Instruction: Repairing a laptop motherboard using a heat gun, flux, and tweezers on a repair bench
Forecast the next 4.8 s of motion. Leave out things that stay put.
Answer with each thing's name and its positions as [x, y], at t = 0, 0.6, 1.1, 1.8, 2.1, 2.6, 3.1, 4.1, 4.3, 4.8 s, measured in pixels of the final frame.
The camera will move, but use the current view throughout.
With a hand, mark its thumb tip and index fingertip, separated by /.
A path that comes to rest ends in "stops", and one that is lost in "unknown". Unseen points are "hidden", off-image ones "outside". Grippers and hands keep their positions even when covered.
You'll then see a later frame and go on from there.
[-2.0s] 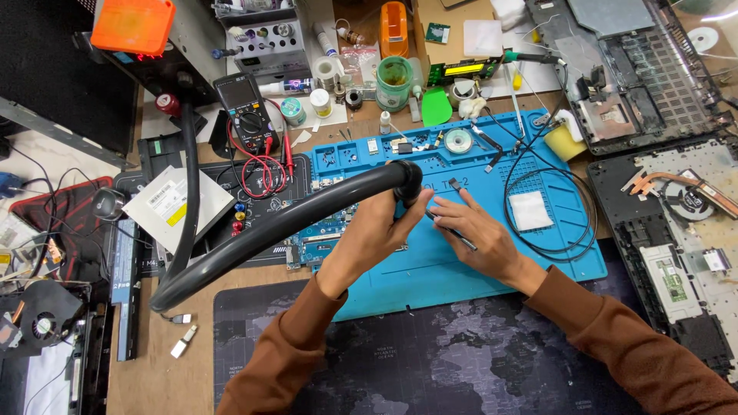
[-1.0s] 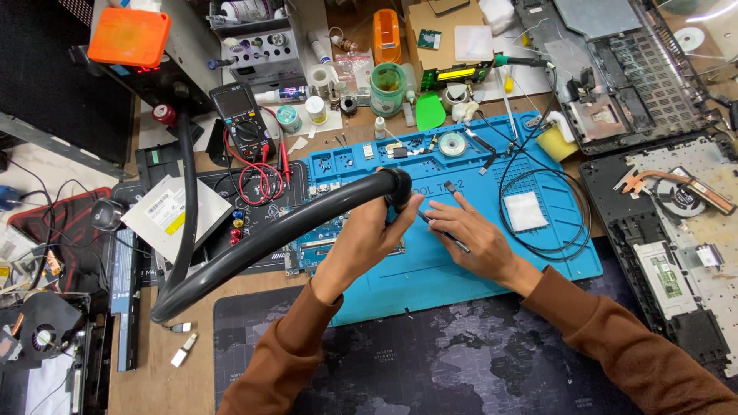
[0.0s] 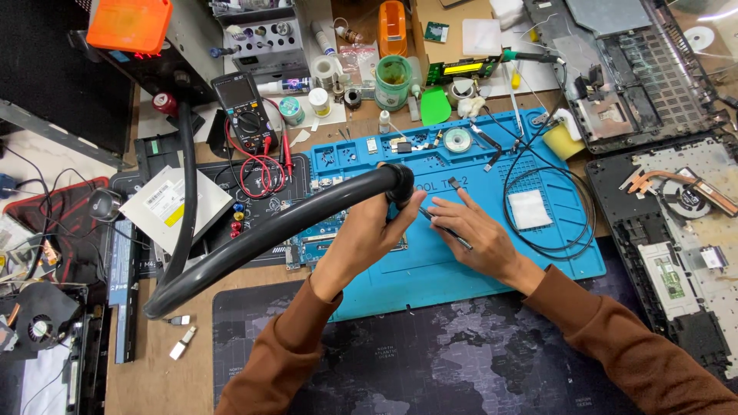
black heat gun with hose: [399, 186] [413, 182] [407, 189] [411, 181] [409, 189] [404, 178] [403, 178] [409, 180] [398, 181] [415, 178]
metal tweezers: [449, 229] [451, 232] [451, 231] [451, 231] [452, 231] [451, 212] stops

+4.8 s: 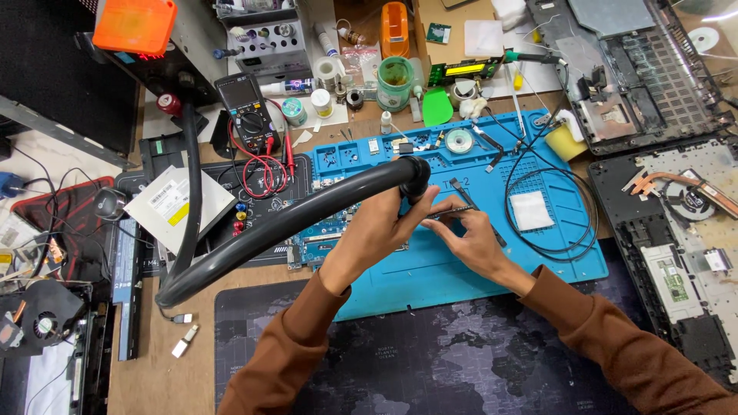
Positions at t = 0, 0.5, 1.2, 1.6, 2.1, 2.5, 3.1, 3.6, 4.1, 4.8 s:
metal tweezers: [446, 212] [456, 194] [446, 210] [445, 211] [447, 213] [449, 212] [463, 194] [462, 198] [453, 208] [445, 212]
left hand: [430, 192]/[420, 201] [423, 192]/[412, 204] [425, 191]/[415, 201] [423, 190]/[413, 200] [433, 194]/[422, 206] [423, 192]/[414, 205] [429, 189]/[420, 200] [427, 197]/[425, 193] [433, 194]/[429, 182] [425, 193]/[422, 195]
right hand: [425, 221]/[423, 217] [453, 199]/[443, 191] [438, 201]/[451, 219] [439, 203]/[450, 220] [437, 203]/[450, 220] [440, 202]/[453, 219] [462, 196]/[455, 185] [448, 209]/[449, 196] [434, 219]/[433, 208] [427, 219]/[423, 210]

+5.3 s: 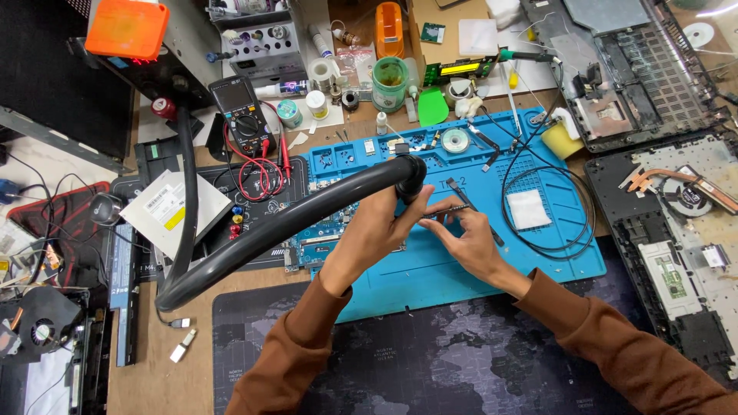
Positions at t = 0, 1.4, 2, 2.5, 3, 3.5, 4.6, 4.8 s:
black heat gun with hose: [411, 178] [324, 178] [333, 173] [390, 181] [405, 183] stops
metal tweezers: [441, 212] [420, 158] [419, 150] [450, 198] [445, 210] stops
left hand: [424, 195]/[421, 189] [352, 175]/[344, 167] [363, 176]/[356, 167] [412, 191]/[406, 194] [420, 193]/[414, 194] [419, 192]/[413, 188] [420, 195]/[415, 201] [421, 192]/[415, 198]
right hand: [422, 220]/[421, 213] [410, 164]/[410, 158] [411, 156]/[410, 151] [431, 206]/[430, 197] [427, 218]/[426, 210] [425, 220]/[423, 211] stops

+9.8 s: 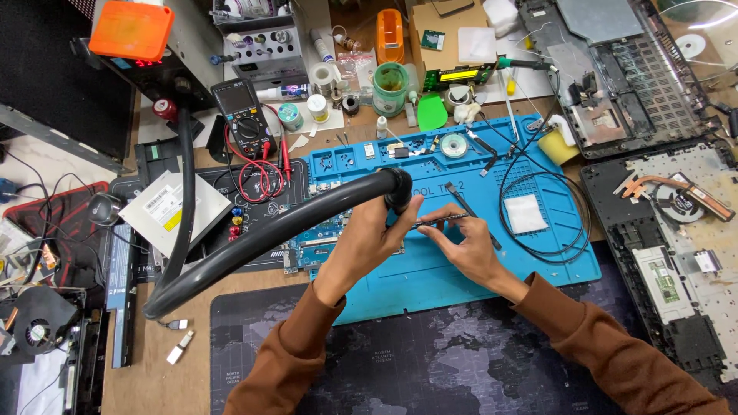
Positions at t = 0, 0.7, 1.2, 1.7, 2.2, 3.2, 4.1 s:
black heat gun with hose: [398, 189] [393, 186] [341, 175] [333, 176] [367, 183] [422, 188] [418, 187]
metal tweezers: [439, 220] [439, 219] [438, 162] [420, 160] [441, 184] [453, 219] [453, 218]
left hand: [415, 198]/[413, 195] [412, 194]/[404, 200] [370, 176]/[365, 169] [362, 177]/[357, 170] [398, 194]/[393, 191] [434, 201]/[431, 194] [429, 207]/[423, 209]
right hand: [422, 227]/[419, 220] [421, 226]/[419, 220] [425, 169]/[426, 162] [410, 167]/[410, 159] [430, 192]/[428, 185] [435, 224]/[435, 218] [435, 223]/[434, 218]

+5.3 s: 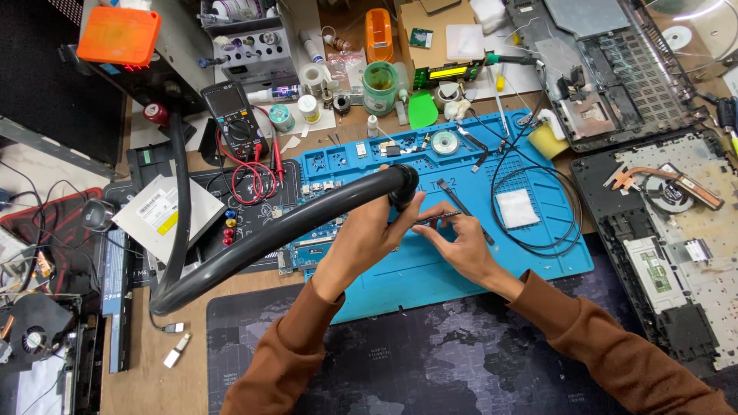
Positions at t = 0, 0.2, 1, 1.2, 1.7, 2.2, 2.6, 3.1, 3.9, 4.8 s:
black heat gun with hose: [404, 186] [401, 184] [304, 182] [304, 182] [260, 188] [193, 180] [117, 212] [33, 195] outside [42, 88]
metal tweezers: [435, 218] [435, 218] [413, 160] [411, 161] [408, 144] [292, 208] [197, 196] [94, 227] hidden hidden
left hand: [419, 195]/[412, 193] [416, 200]/[411, 200] [333, 179]/[324, 174] [330, 178]/[322, 171] [285, 173]/[276, 172] [195, 183]/[186, 164] [89, 226]/[75, 191] [120, 270]/[102, 249] outside [56, 132]/[74, 145]
right hand: [416, 224]/[414, 218] [416, 225]/[413, 218] [402, 166]/[400, 161] [398, 170]/[396, 163] [396, 153]/[387, 146] [278, 204]/[266, 213] [136, 202]/[168, 211] [16, 206]/[62, 217] [197, 316]/[180, 308] [255, 276]/[245, 273]

